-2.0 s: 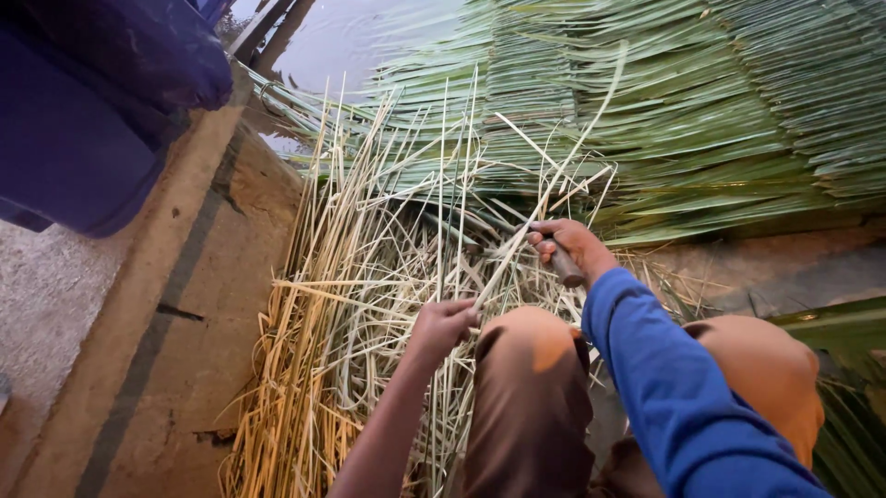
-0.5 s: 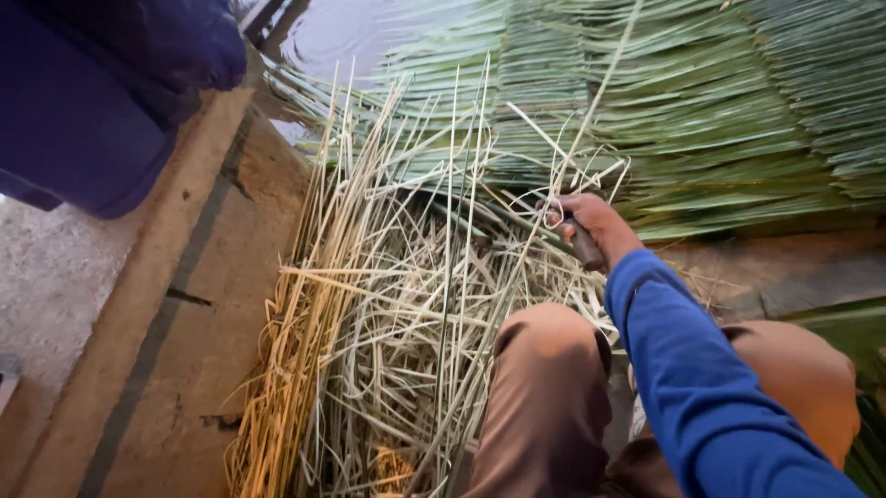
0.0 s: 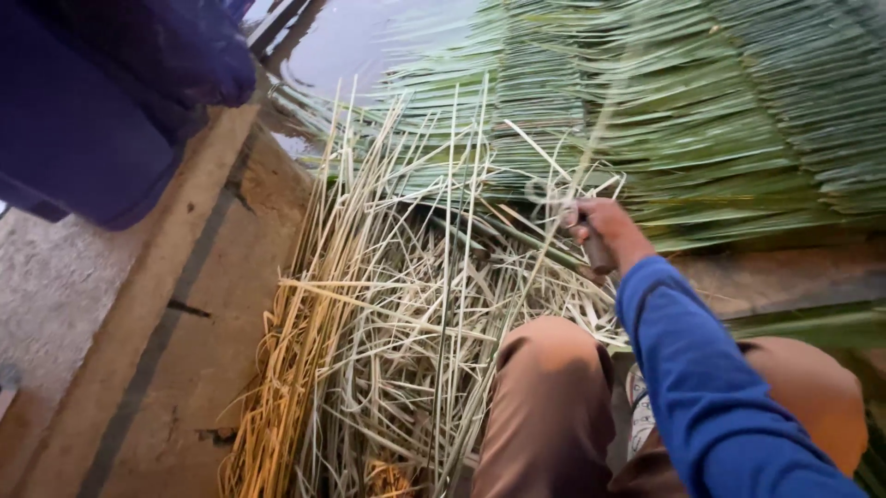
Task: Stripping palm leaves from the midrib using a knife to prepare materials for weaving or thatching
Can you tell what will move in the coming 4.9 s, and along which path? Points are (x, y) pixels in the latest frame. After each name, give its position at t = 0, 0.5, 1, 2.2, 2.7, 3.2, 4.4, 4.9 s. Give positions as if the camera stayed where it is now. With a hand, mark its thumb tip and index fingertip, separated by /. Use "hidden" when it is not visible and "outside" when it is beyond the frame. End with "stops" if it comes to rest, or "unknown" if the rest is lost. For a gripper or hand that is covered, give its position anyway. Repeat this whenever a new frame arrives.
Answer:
wooden-handled knife: (592, 245) (547, 294) (546, 300) (617, 215) (722, 126) (645, 211) (661, 225) (667, 216)
thin pale palm strip: (556, 228) (516, 253) (518, 257) (554, 243) (515, 270) (488, 290) hidden hidden
right hand: (570, 208)/(568, 213) (517, 265)/(512, 266) (523, 276)/(514, 277) (584, 173)/(581, 174) (708, 70)/(695, 74) (665, 235)/(640, 222) (677, 241)/(658, 238) (679, 232)/(662, 235)

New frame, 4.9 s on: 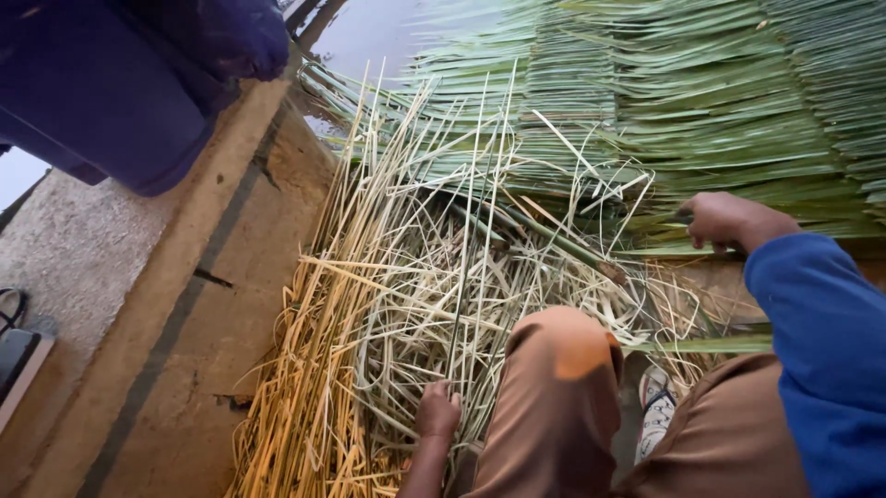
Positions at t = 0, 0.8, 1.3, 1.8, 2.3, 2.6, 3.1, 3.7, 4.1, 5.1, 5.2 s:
wooden-handled knife: (689, 216) (683, 218) (645, 215) (642, 213) (659, 221) (668, 230) (664, 228) (657, 211) (647, 218) (630, 251) (623, 296)
thin pale palm strip: (462, 277) (464, 264) (502, 267) (601, 195) (611, 198) (603, 196) (596, 221) (600, 232) (593, 233) (579, 244) (565, 242)
left hand: (453, 396)/(447, 384) (435, 373)/(438, 367) (521, 327)/(519, 306) (624, 281)/(619, 261) (584, 144)/(613, 147) (577, 138)/(598, 148) (581, 134)/(598, 147) (594, 153)/(599, 159) (592, 153)/(593, 160) (583, 151)/(586, 163) (575, 151)/(579, 161)
right hand: (700, 233)/(683, 235) (694, 232)/(678, 228) (613, 183)/(605, 197) (610, 174)/(615, 174) (627, 199)/(634, 200) (646, 169)/(641, 194) (638, 181)/(642, 235) (627, 200)/(648, 230) (618, 207)/(641, 239) (603, 248)/(631, 275) (592, 300)/(604, 311)

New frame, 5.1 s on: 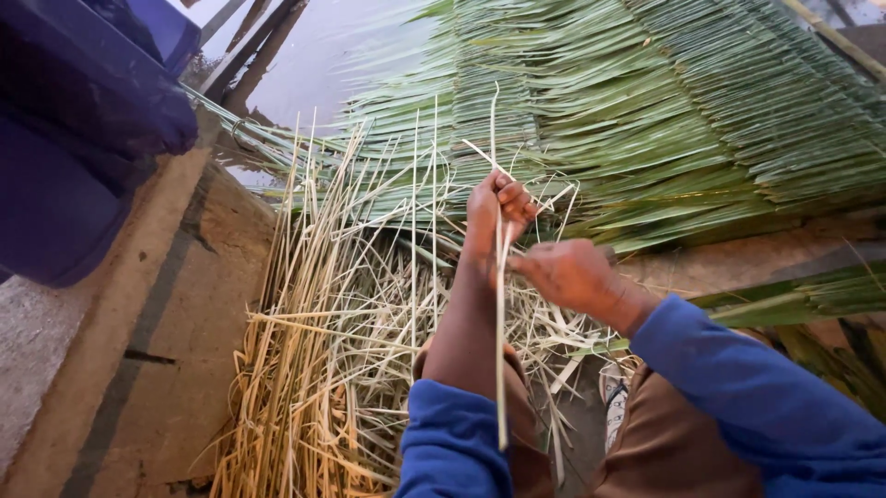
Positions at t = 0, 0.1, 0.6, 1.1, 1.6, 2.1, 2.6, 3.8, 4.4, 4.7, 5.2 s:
wooden-handled knife: (533, 257) (535, 300) (526, 268) (535, 285) (543, 374) (538, 367) (589, 423) (560, 368) (526, 366) (527, 334) (508, 295)
thin pale palm strip: (500, 256) (494, 254) (506, 250) (506, 249) (497, 251) (501, 254) (501, 238) (541, 225) (472, 185) (452, 203) (473, 210)
left hand: (492, 169)/(495, 180) (485, 170)/(489, 179) (499, 171)/(500, 182) (493, 173)/(494, 183) (482, 173)/(482, 186) (484, 178)/(483, 189) (471, 175)/(478, 186) (535, 226)/(536, 246) (446, 243)/(447, 229) (432, 264)/(435, 253) (452, 281)/(456, 274)
right hand: (508, 258)/(540, 279) (508, 308)/(520, 317) (518, 262)/(543, 280) (520, 287)/(545, 314) (523, 373)/(535, 373) (522, 353)/(547, 372) (540, 478)/(579, 474) (525, 306)/(537, 325) (516, 316)/(513, 320) (504, 285)/(497, 302) (477, 263)/(467, 252)

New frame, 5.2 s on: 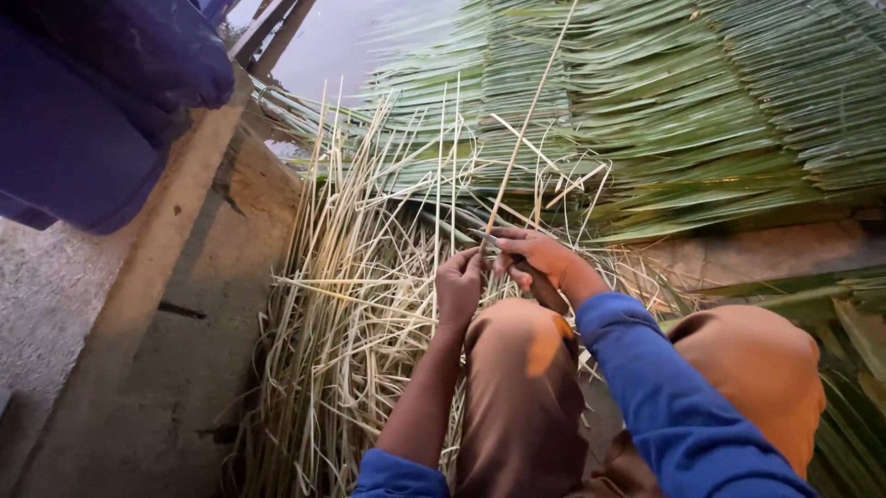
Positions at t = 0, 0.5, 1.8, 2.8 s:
wooden-handled knife: (533, 277) (540, 272) (570, 237) (541, 278)
thin pale palm strip: (503, 187) (511, 207) (525, 215) (511, 217)
left hand: (477, 259)/(481, 253) (482, 271)/(487, 266) (427, 452)/(435, 440) (477, 332)/(487, 332)
right hand: (503, 242)/(493, 231) (508, 233)/(505, 229) (544, 194)/(537, 195) (512, 241)/(509, 238)

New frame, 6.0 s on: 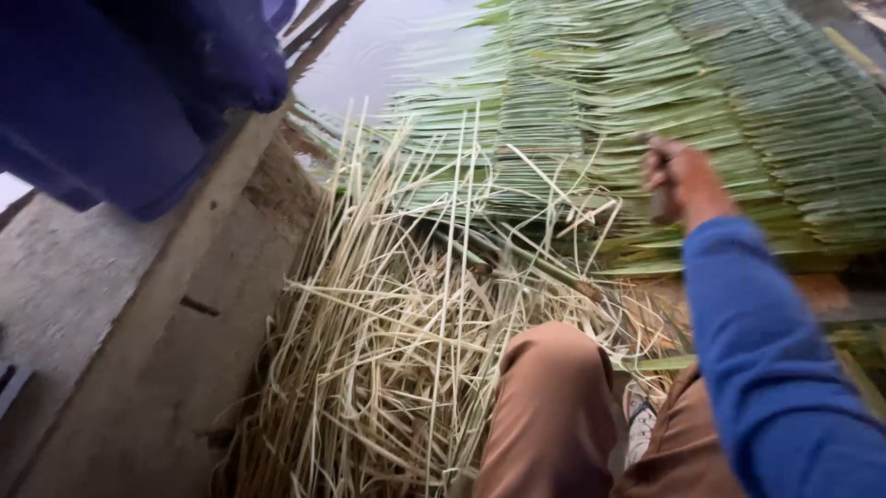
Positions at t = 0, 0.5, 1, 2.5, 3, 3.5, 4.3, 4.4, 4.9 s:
wooden-handled knife: (660, 190) (714, 219) (707, 223) (692, 231) (669, 231) (624, 250) (621, 250) (619, 247) (647, 235)
thin pale palm strip: hidden hidden (450, 303) (452, 291) (459, 297) (449, 275) (408, 255) (416, 234) (435, 260)
right hand: (651, 138)/(650, 148) (693, 188)/(686, 194) (678, 198)/(680, 212) (666, 210)/(670, 227) (646, 219)/(648, 232) (565, 216)/(575, 248) (585, 243)/(588, 245) (586, 238)/(589, 243) (608, 177)/(604, 220)

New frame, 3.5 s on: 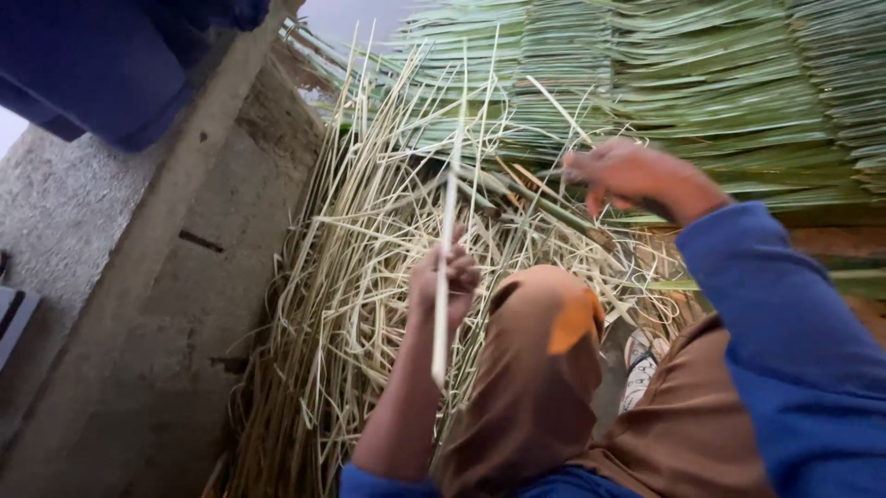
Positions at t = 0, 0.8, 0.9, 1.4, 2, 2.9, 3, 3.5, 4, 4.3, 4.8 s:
wooden-handled knife: (630, 194) (628, 195) (626, 192) (657, 178) (619, 200) (593, 204) (626, 204) (635, 165) (638, 174) (614, 184) (603, 216)
thin pale palm strip: (448, 221) (404, 199) (413, 177) (432, 205) (479, 121) (525, 140) (533, 132) (583, 145) (577, 147) (568, 146) (559, 150)
left hand: (439, 246)/(457, 226) (419, 230)/(434, 202) (435, 230)/(448, 209) (416, 157)/(433, 145) (492, 133)/(487, 106) (524, 99)/(533, 102) (542, 96)/(553, 92) (594, 95)/(609, 88) (581, 99)/(595, 95) (571, 104)/(584, 99) (559, 106)/(569, 99)
right hand: (568, 155)/(578, 192) (590, 186)/(593, 190) (591, 181)/(595, 188) (619, 111)/(612, 162) (570, 149)/(569, 160) (578, 184)/(569, 218) (621, 152)/(585, 217) (621, 164)/(634, 193) (607, 159)/(629, 188) (599, 171)/(619, 200) (595, 204)/(616, 234)

